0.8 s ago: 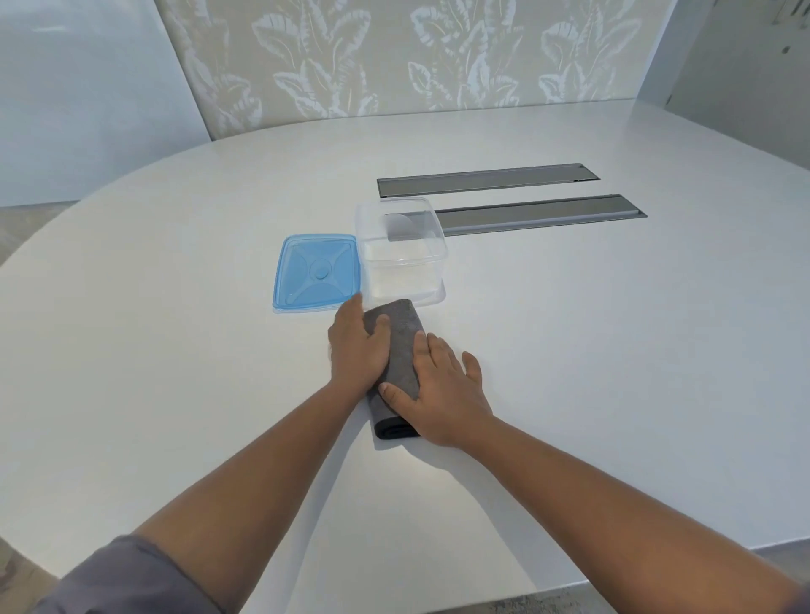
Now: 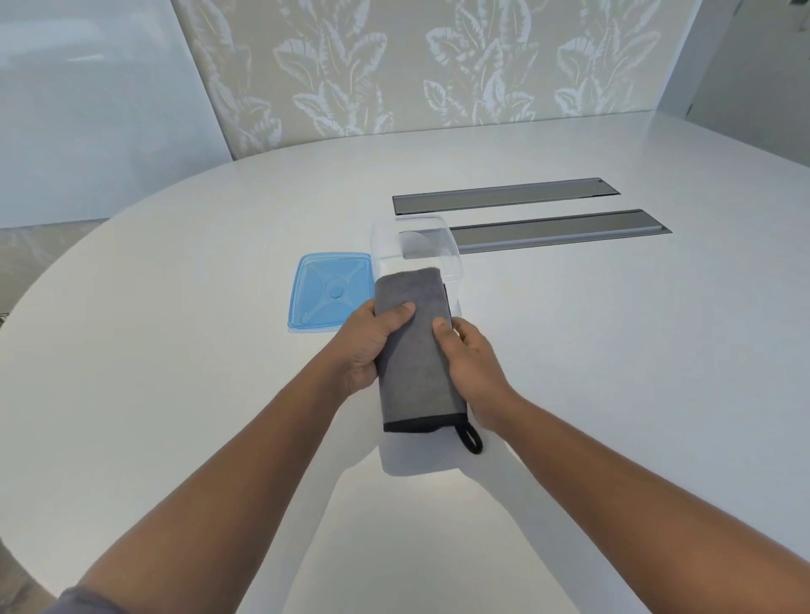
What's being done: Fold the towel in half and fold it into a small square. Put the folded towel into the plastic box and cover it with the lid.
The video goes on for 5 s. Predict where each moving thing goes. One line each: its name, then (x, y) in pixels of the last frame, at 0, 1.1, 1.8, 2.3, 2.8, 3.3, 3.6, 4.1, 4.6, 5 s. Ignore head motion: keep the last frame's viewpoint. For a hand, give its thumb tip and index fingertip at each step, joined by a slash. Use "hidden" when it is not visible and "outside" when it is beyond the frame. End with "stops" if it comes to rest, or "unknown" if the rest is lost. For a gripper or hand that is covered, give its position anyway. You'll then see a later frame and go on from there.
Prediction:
gray folded towel: (419, 351) (414, 201) (414, 221) (411, 227) (410, 231) (404, 223) stops
blue plastic lid: (333, 291) (333, 291) (333, 291) (333, 291) (333, 291) (333, 291) (333, 294) (324, 294) (315, 261) (332, 213)
left hand: (416, 306)/(412, 306) (401, 238)/(414, 217) (409, 275)/(405, 250) (448, 280)/(437, 258) (440, 281)/(435, 259) (352, 240)/(357, 220) (380, 279)/(350, 265) (375, 299)/(362, 265) (344, 263)/(355, 239) (332, 175)/(333, 140)
right hand: (435, 319)/(429, 330) (416, 233)/(420, 205) (431, 241)/(422, 238) (440, 254)/(442, 233) (440, 260)/(440, 239) (439, 256)/(441, 244) (441, 256)/(442, 242) (446, 256)/(442, 243) (442, 255)/(440, 244) (443, 258)/(436, 250)

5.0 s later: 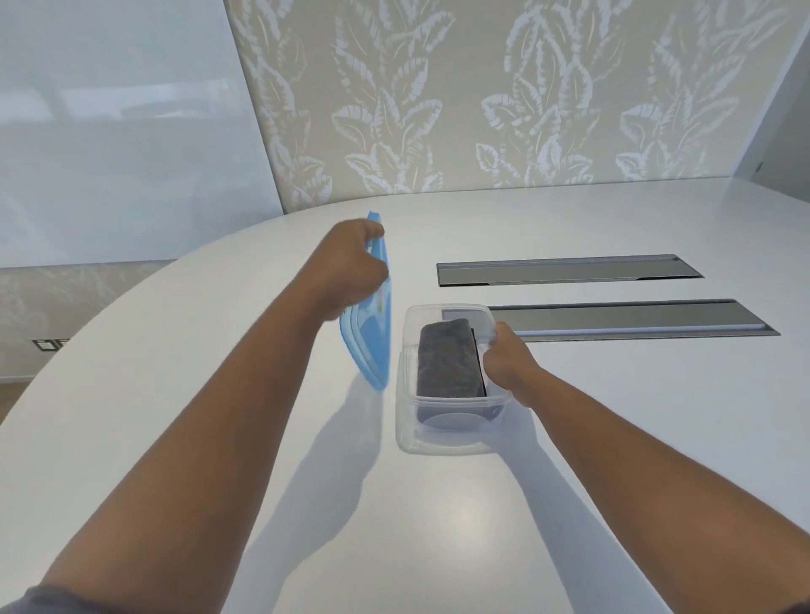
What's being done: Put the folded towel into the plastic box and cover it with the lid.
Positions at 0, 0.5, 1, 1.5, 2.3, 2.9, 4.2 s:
blue plastic lid: (368, 304) (446, 305) (451, 344) (451, 348) (449, 356) stops
left hand: (371, 267)/(375, 227) (405, 292)/(401, 264) (410, 323)/(422, 321) (407, 332)/(415, 322) (405, 330)/(420, 338) (412, 328)/(419, 327) (408, 325)/(412, 330)
right hand: (492, 356)/(484, 343) (491, 288)/(480, 292) (489, 322)/(480, 329) (487, 332)/(473, 329) (483, 334)/(493, 318) (487, 334)/(483, 346) (499, 339)/(492, 342)

